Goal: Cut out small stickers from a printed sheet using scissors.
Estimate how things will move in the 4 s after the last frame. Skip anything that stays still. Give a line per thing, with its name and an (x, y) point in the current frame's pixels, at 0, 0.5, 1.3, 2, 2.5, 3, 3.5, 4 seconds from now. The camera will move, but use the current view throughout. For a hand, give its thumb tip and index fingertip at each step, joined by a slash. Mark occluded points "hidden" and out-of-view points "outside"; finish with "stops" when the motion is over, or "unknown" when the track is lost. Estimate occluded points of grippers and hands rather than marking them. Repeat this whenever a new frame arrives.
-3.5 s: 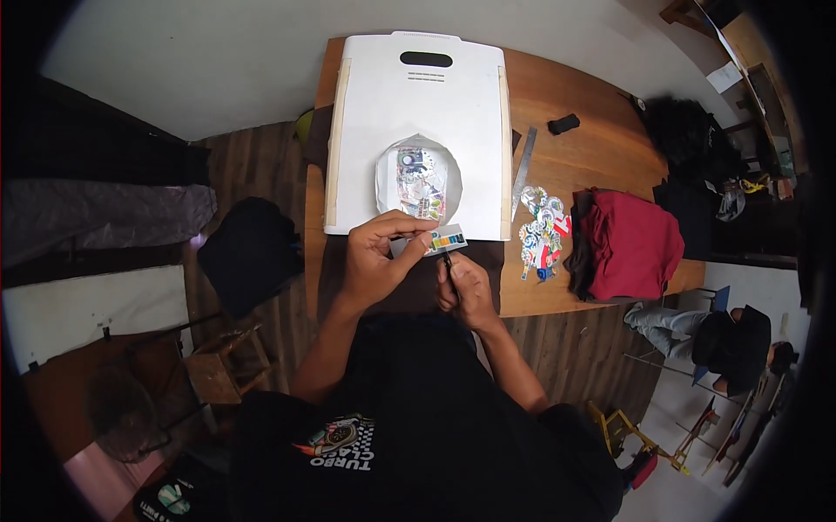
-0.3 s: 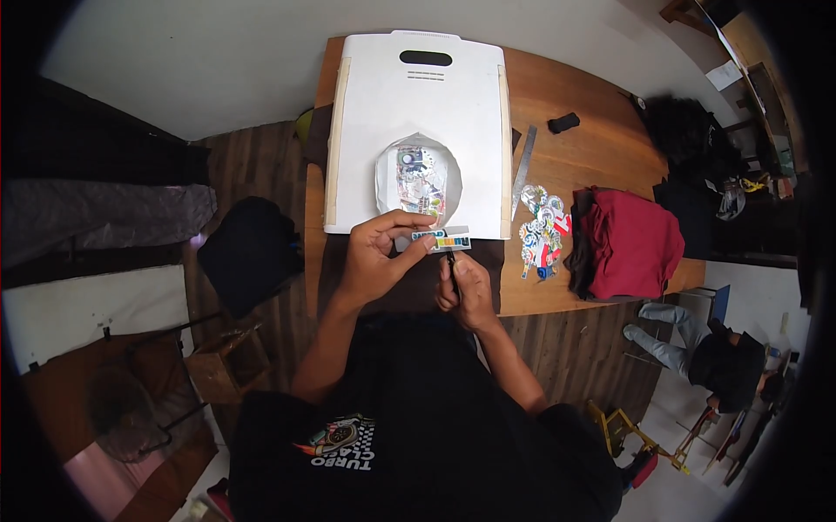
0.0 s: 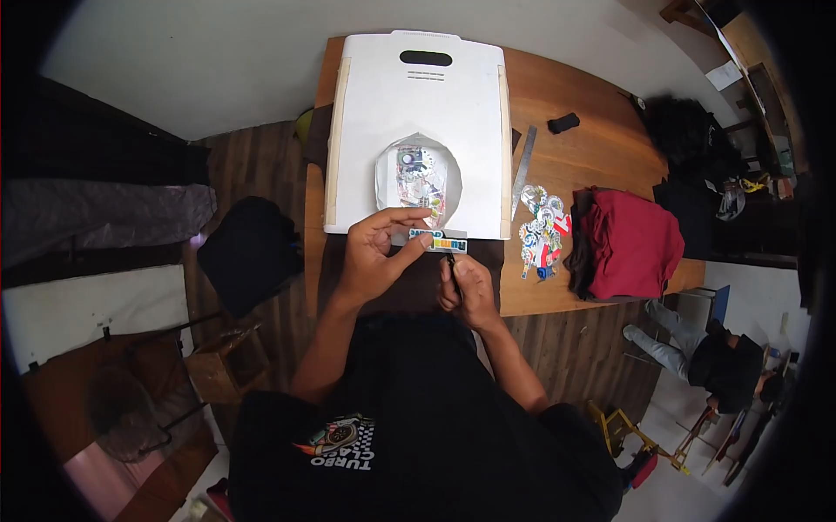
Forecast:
left hand: (424, 235)/(424, 206) (422, 234)/(418, 196) (419, 235)/(417, 198) (419, 227)/(407, 192) (426, 226)/(419, 196) unknown

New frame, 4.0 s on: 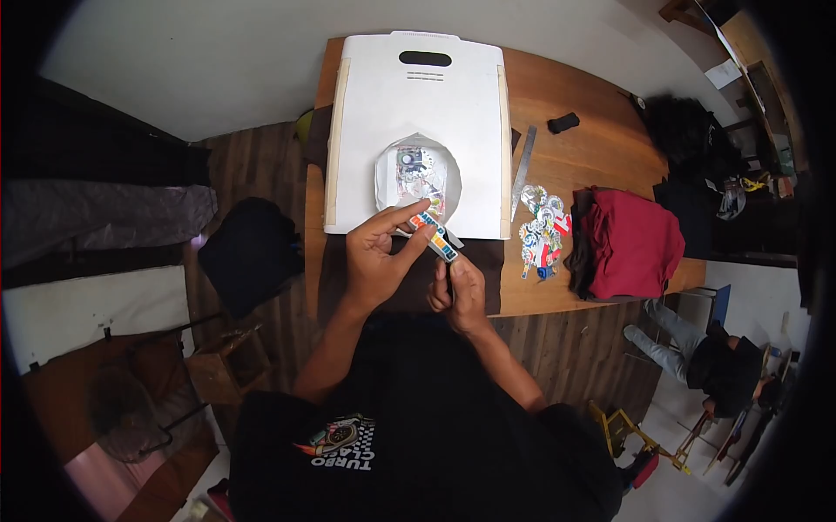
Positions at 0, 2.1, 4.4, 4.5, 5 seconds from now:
black scissors: (448, 271) (444, 259) stops

